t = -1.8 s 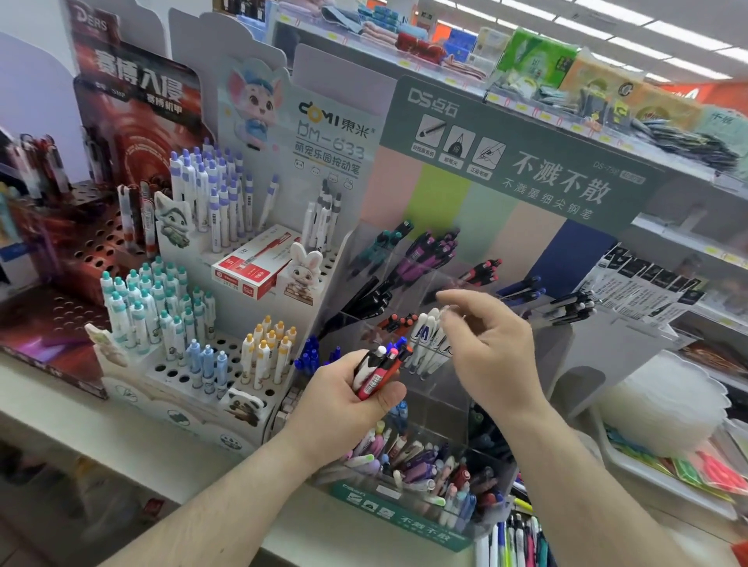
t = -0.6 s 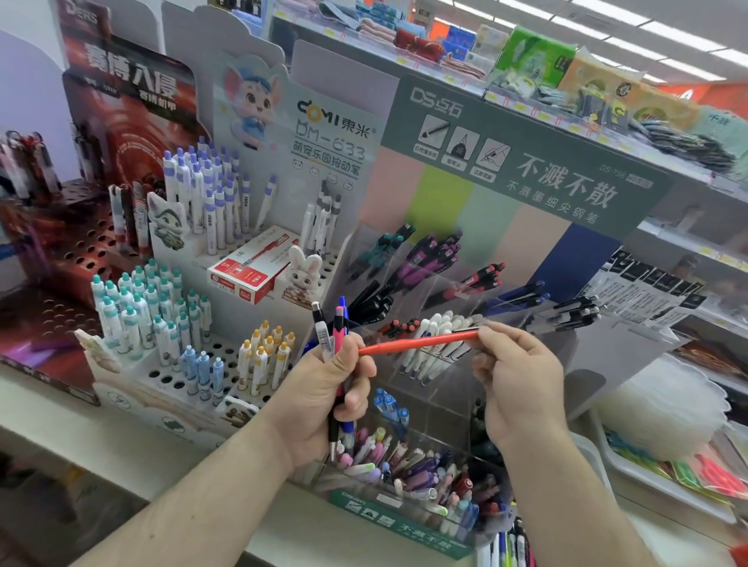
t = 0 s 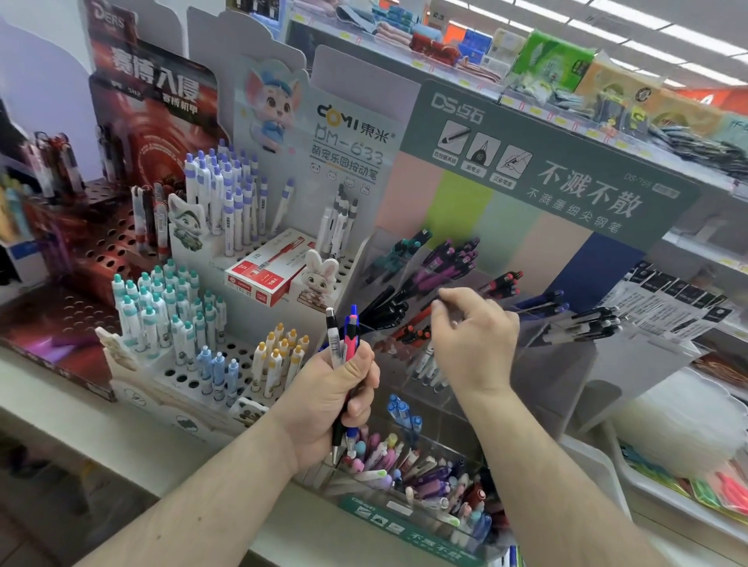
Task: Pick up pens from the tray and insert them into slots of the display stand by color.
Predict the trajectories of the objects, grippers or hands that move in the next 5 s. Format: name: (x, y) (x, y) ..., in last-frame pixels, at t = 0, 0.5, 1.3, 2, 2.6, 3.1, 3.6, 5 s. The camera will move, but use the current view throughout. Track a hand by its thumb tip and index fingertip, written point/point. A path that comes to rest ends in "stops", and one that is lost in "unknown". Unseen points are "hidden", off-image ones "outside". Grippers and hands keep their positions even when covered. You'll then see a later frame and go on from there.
blue and clear pen: (352, 376) (350, 378) (369, 339) (372, 354) (341, 368) hidden hidden hidden
pink and black pen: (346, 376) (347, 382) (303, 397) (281, 397) (287, 410) (346, 377) (460, 319) hidden
white and black pen: (335, 354) (338, 362) (289, 367) (265, 368) (271, 376) (318, 375) (371, 340) (451, 359)
left hand: (372, 346)/(372, 380) (387, 357)/(372, 385) (307, 349)/(349, 347) (282, 349)/(324, 348) (308, 361)/(335, 361) (372, 381)/(378, 385) (404, 307)/(431, 315) (494, 368)/(492, 398)
right hand: (439, 297)/(434, 291) (389, 314)/(377, 285) (412, 324)/(425, 313) (388, 343)/(385, 332) (352, 354)/(344, 348) (352, 344)/(351, 350) (515, 317)/(507, 314) (458, 317)/(455, 319)

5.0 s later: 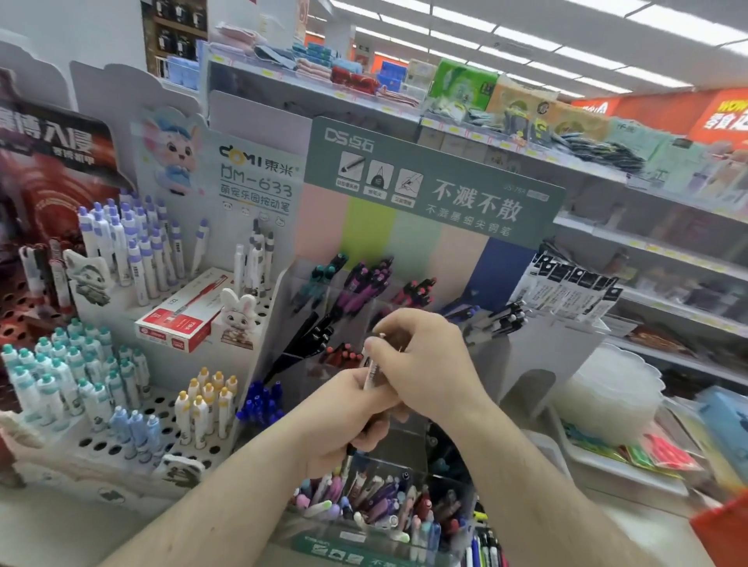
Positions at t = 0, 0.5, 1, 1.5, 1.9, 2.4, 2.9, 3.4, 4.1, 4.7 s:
white and black pen: (368, 376) (470, 351) (500, 307) (497, 319) hidden hidden hidden hidden hidden hidden
left hand: (408, 378)/(410, 407) (423, 358)/(441, 349) (418, 361)/(445, 368) (384, 345)/(465, 389) (417, 393)/(485, 443) (479, 517)/(513, 561) outside outside outside outside
right hand: (371, 334)/(368, 337) (519, 335)/(516, 336) (546, 280)/(546, 280) (498, 299)/(498, 296) (518, 333)/(535, 308) (551, 505)/(558, 493) outside outside outside outside

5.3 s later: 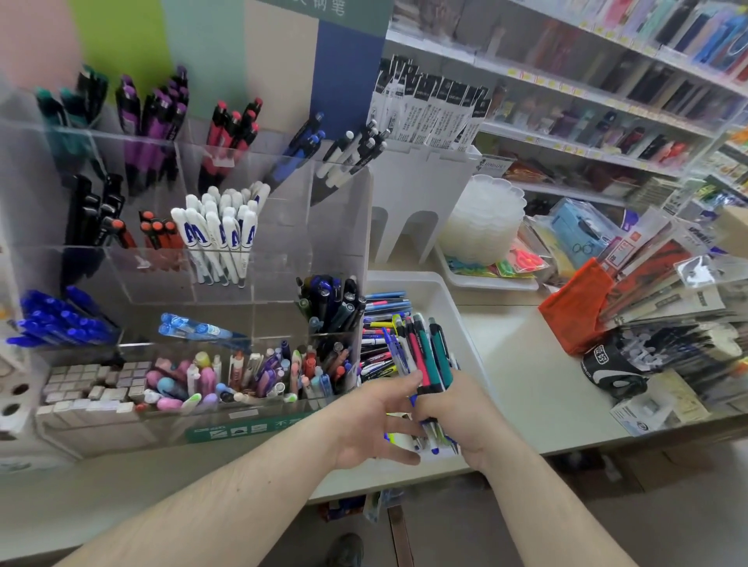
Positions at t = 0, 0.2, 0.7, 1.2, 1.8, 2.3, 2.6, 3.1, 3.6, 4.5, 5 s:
bunch of assorted pens: (423, 374) (395, 361) (326, 355) (213, 338) (139, 361) (18, 388) outside outside (45, 237) outside outside
pair of teal and black pens: (434, 360) (409, 350) (365, 327) (300, 311) (260, 322) (233, 319) (238, 318) (256, 268) (262, 223) (27, 0) hidden
pair of lime-green pens: hidden hidden (318, 282) (237, 259) (197, 255) (148, 264) (97, 267) outside (6, 194) outside outside
left hand: (429, 375)/(441, 393) (419, 364)/(432, 368) (390, 357)/(401, 338) (329, 327)/(342, 306) (276, 341)/(288, 335) (237, 322)/(256, 321) (213, 334)/(229, 338) (152, 293)/(176, 290) (177, 253)/(178, 241) outside outside
right hand: (415, 418)/(405, 393) (387, 411)/(378, 366) (356, 400)/(336, 315) (290, 354)/(303, 261) (196, 287)/(248, 226) (215, 289)/(218, 233) (242, 266)/(225, 260) (285, 232)/(276, 227) (278, 189)/(294, 163) outside (3, 74)/(68, 91)

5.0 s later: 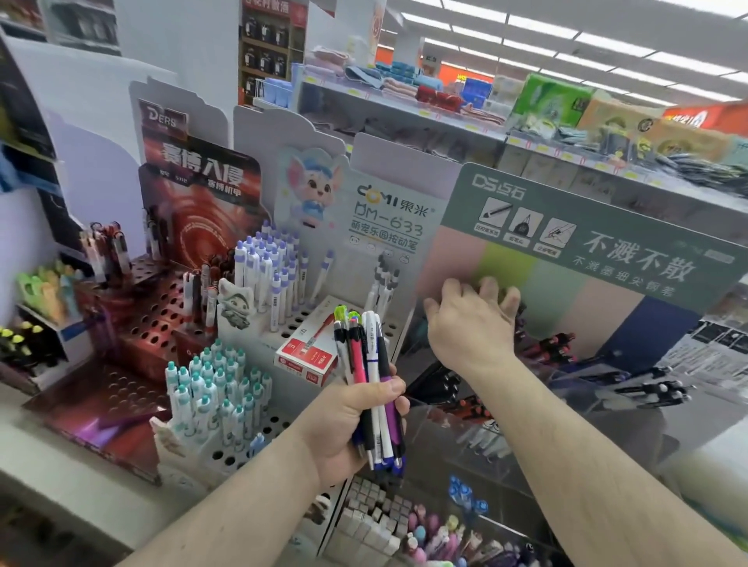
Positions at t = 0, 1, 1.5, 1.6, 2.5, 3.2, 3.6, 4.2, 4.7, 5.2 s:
bunch of assorted pens: (370, 388) (376, 411) (422, 434) (431, 438) (465, 435) (456, 437) (445, 439) (439, 438) (438, 439) (444, 438)
pair of white pens: hidden (396, 387) (457, 400) (467, 403) (575, 400) (531, 390) (495, 417) hidden hidden hidden
pair of lime-green pens: (345, 316) (367, 332) (426, 354) (437, 358) (454, 361) (443, 358) (436, 359) (430, 357) (433, 359) (447, 357)
left hand: (417, 393)/(403, 377) (408, 438)/(421, 409) (453, 459)/(465, 438) (465, 454)/(477, 445) (510, 462)/(500, 409) (496, 457)/(492, 409) (484, 461)/(483, 413) (476, 459)/(478, 412) (476, 464)/(480, 419) (477, 475)/(485, 430)
right hand: (432, 296)/(450, 304) (389, 348)/(384, 335) (464, 359)/(467, 364) (472, 353)/(480, 363) (628, 378)/(636, 383) (546, 356)/(550, 358) (494, 379)/(500, 376) (487, 419)/(497, 382) (492, 414)/(497, 381) (501, 388)/(497, 376)

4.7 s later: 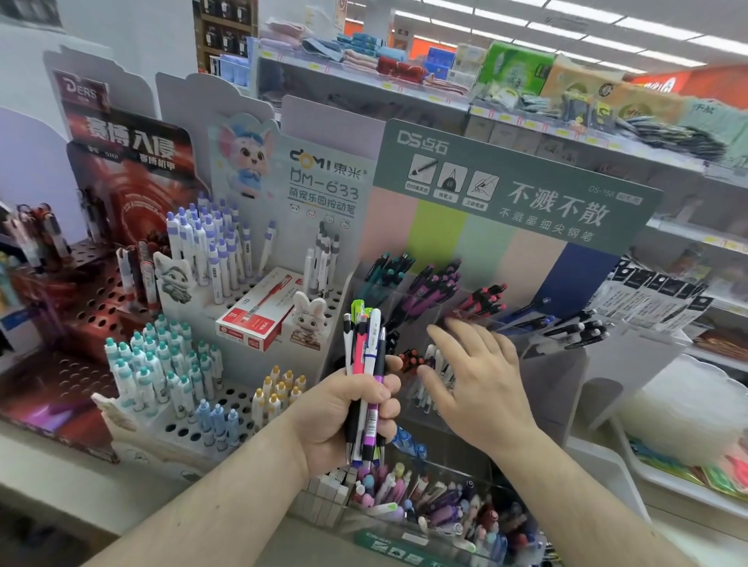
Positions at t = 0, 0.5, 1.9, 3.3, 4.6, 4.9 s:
bunch of assorted pens: (365, 386) (372, 386) (372, 402) (368, 384) (347, 364) (354, 365)
pair of white pens with blue trim: hidden hidden (406, 376) (456, 324) (438, 348) (438, 346)
pair of lime-green pens: (359, 312) (374, 310) (392, 335) (384, 318) (343, 299) (346, 298)
left hand: (395, 404)/(408, 366) (399, 415)/(412, 376) (380, 451)/(418, 412) (384, 415)/(403, 383) (387, 352)/(388, 351) (386, 340)/(381, 358)
right hand: (426, 363)/(435, 334) (428, 336)/(429, 328) (425, 352)/(390, 328) (509, 275)/(496, 263) (485, 313)/(476, 320) (484, 319)/(475, 323)

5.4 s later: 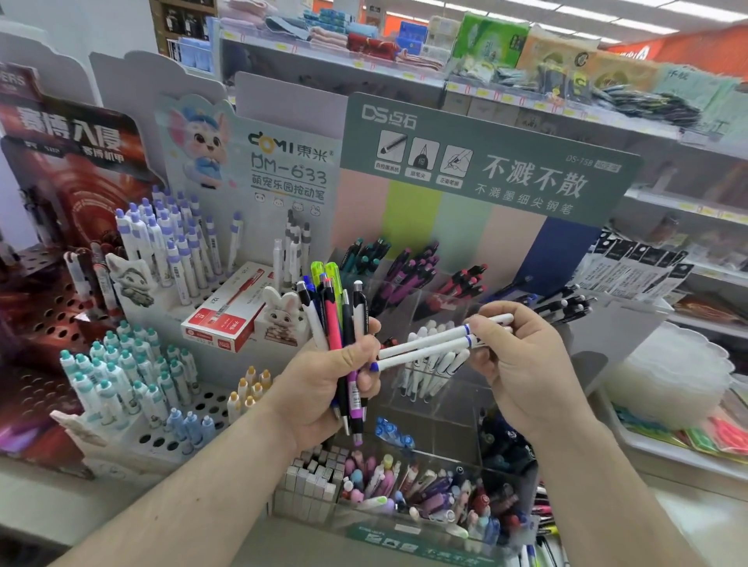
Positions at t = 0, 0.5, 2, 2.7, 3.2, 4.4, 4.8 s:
bunch of assorted pens: (342, 353) (351, 347) (327, 364) (339, 413) (349, 417) (347, 397) (347, 401)
pair of white pens with blue trim: (442, 343) (509, 307) hidden hidden hidden hidden hidden
pair of lime-green pens: (327, 281) (330, 270) (314, 283) (369, 344) (435, 331) (434, 436) (434, 440)
left hand: (389, 347)/(387, 333) (391, 351)/(390, 324) (369, 367)/(362, 355) (379, 443)/(392, 421) (376, 444)/(403, 416) (380, 415)/(396, 382) (385, 405)/(393, 392)
right hand: (470, 319)/(476, 317) (545, 281)/(555, 281) (400, 339)/(408, 323) (371, 323)/(360, 323) (481, 290)/(474, 287) (429, 458)/(438, 457) (404, 434)/(426, 421)

